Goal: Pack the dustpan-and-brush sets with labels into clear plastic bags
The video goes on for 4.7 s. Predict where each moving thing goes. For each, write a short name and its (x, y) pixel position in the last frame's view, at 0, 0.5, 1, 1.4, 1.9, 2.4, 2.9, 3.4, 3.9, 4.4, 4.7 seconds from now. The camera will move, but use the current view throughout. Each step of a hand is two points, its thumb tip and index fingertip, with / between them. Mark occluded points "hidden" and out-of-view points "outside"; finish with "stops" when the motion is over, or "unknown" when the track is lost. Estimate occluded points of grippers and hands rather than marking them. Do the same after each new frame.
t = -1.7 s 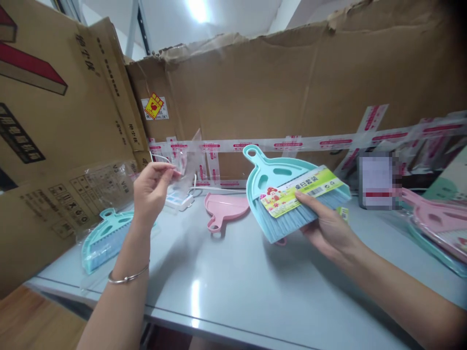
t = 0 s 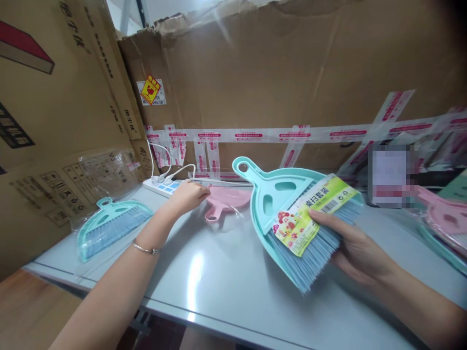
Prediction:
teal dustpan and brush set: (301, 220) (278, 242) (275, 228) (285, 210) (286, 214) (268, 201) (266, 202) (268, 198) (272, 195) (270, 193) (264, 189)
green and yellow label card: (314, 214) (285, 228) (280, 229) (293, 215) (288, 213) (266, 201) (266, 203) (270, 199) (272, 196) (270, 197) (263, 195)
clear plastic bag: hidden (229, 189) (248, 201) (265, 192) (275, 201) (266, 197) (267, 205) (271, 205) (272, 208) (271, 199) (265, 192)
right hand: (305, 211)/(301, 196) (282, 224)/(278, 215) (278, 223)/(277, 211) (292, 213)/(294, 201) (283, 212)/(286, 204) (312, 203)/(297, 201) (291, 217)/(287, 201) (291, 213)/(294, 204) (291, 219)/(294, 210) (291, 219)/(291, 207) (295, 246)/(286, 196)

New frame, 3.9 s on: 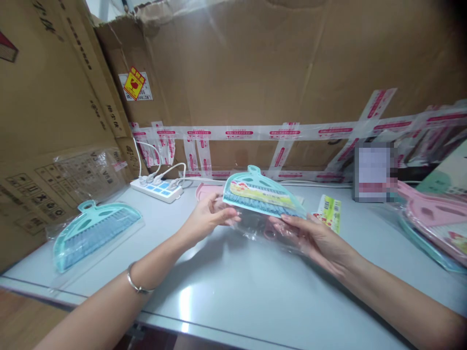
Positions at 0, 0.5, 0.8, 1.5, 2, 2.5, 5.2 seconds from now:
teal dustpan and brush set: (261, 194) (259, 193) (253, 189) (255, 189) (256, 193) (254, 193) outside
green and yellow label card: (261, 195) (259, 197) (252, 195) (253, 198) (255, 200) (255, 201) outside
clear plastic bag: (261, 208) (259, 199) (253, 192) (256, 191) (256, 195) (254, 195) outside
left hand: (239, 212)/(233, 190) (238, 218)/(235, 203) (229, 200)/(224, 204) (225, 203)/(221, 201) (230, 202)/(229, 207) (222, 199)/(222, 198) (192, 176)/(181, 161)
right hand: (280, 218)/(283, 209) (280, 219)/(280, 206) (283, 247)/(275, 195) (267, 212)/(281, 197) (267, 216)/(287, 191) (294, 198)/(286, 192) unknown

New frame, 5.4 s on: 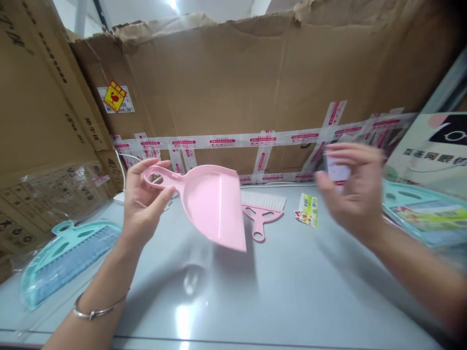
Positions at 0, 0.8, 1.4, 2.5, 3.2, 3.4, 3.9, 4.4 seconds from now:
pink dustpan: (212, 202) (234, 211) (208, 196) (248, 235) (248, 239) (246, 239) (243, 237) (237, 228)
pink brush with white bristles: (261, 211) (259, 214) (258, 216) (246, 221) (242, 227) (242, 227) (240, 226) (233, 219)
left hand: (178, 189)/(159, 164) (212, 206)/(212, 198) (190, 196)/(188, 192) (232, 212)/(232, 202) (230, 212)/(230, 211) (233, 217)/(230, 214) (232, 218)/(229, 210) (221, 207)/(221, 208)

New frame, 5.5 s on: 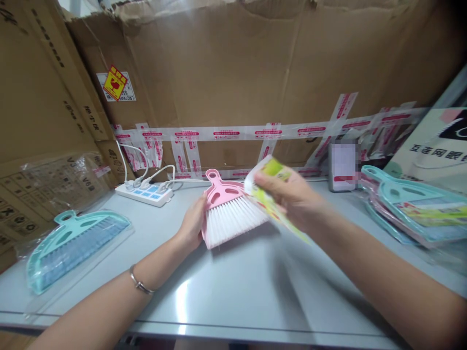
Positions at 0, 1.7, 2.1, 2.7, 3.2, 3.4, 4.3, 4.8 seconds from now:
pink dustpan: (232, 211) (237, 199) (239, 204) (252, 207) (257, 208) (257, 207) (250, 213) (254, 208)
pink brush with white bristles: (228, 205) (235, 195) (235, 198) (250, 201) (255, 201) (255, 201) (248, 206) (252, 202)
green and yellow label card: (276, 194) (247, 204) (247, 208) (267, 208) (271, 211) (270, 211) (263, 214) (264, 213)
clear plastic bag: (61, 182) (61, 182) (61, 182) (151, 160) (199, 158) (202, 170) (214, 191) (231, 192)
left hand: (210, 189)/(218, 195) (204, 183)/(200, 179) (79, 195)/(64, 200) (111, 154)/(108, 160) (124, 134)/(184, 140) (141, 164)/(198, 159) (221, 191)/(240, 200) (244, 209)/(235, 192)
right hand: (253, 176)/(259, 180) (244, 199)/(249, 194) (245, 201)/(249, 196) (263, 199)/(261, 190) (268, 203)/(262, 194) (268, 202)/(264, 194) (263, 208)/(259, 201) (262, 208)/(263, 203)

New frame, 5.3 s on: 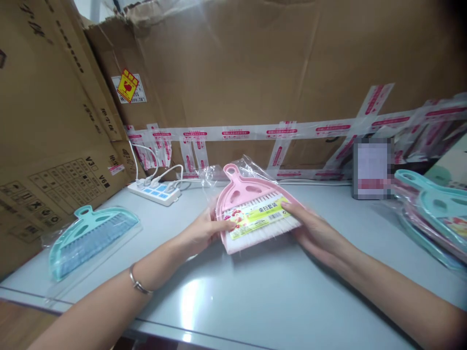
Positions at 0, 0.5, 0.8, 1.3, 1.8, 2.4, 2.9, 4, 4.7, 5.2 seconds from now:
pink dustpan: (255, 209) (251, 208) (253, 202) (250, 195) (253, 193) (244, 187) (253, 187) (233, 199) (248, 212) (249, 215)
pink brush with white bristles: (252, 201) (249, 202) (250, 195) (248, 189) (251, 187) (243, 183) (252, 184) (231, 192) (246, 206) (246, 209)
green and yellow label card: (260, 218) (253, 209) (255, 205) (251, 199) (254, 200) (242, 198) (256, 202) (252, 224) (274, 230) (277, 226)
clear plastic bag: (244, 193) (249, 204) (251, 201) (250, 200) (255, 206) (244, 188) (253, 189) (236, 199) (234, 205) (182, 215)
left hand: (240, 226)/(239, 199) (236, 213)/(236, 201) (240, 225)/(239, 202) (239, 220)/(233, 198) (234, 221)/(235, 200) (222, 203)/(225, 202) (233, 212)/(231, 204) (216, 196)/(217, 190) (209, 209)/(213, 196) unknown
right hand: (278, 203)/(275, 196) (272, 208)/(272, 207) (276, 204)/(273, 203) (268, 211)/(271, 215) (275, 207)/(279, 219) (268, 218)/(272, 213) (282, 209)/(291, 209) (261, 212)/(256, 217) (270, 214)/(268, 209) (271, 214)/(269, 206)

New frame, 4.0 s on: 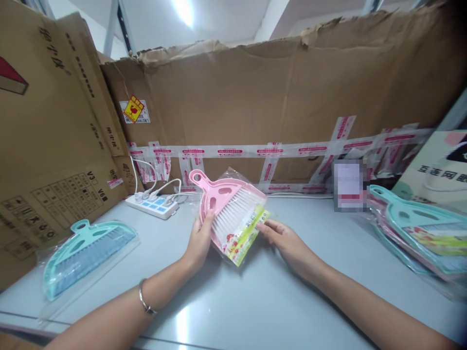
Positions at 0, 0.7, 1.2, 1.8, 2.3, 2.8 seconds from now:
pink dustpan: (230, 212) (243, 224) (245, 227) (240, 219) (241, 245) (194, 203)
pink brush with white bristles: (228, 206) (241, 219) (242, 221) (240, 216) (240, 238) (262, 204)
green and yellow label card: (247, 235) (266, 241) (269, 237) (275, 232) (289, 214) (289, 214)
clear plastic bag: (232, 212) (231, 218) (184, 227) (118, 240) stops
left hand: (214, 209)/(214, 204) (208, 222)/(211, 210) unknown
right hand: (254, 224)/(251, 229) (263, 226)/(261, 221) (264, 226)/(262, 218) (272, 224)/(269, 216) (237, 231)/(236, 222) (265, 199)/(265, 200)

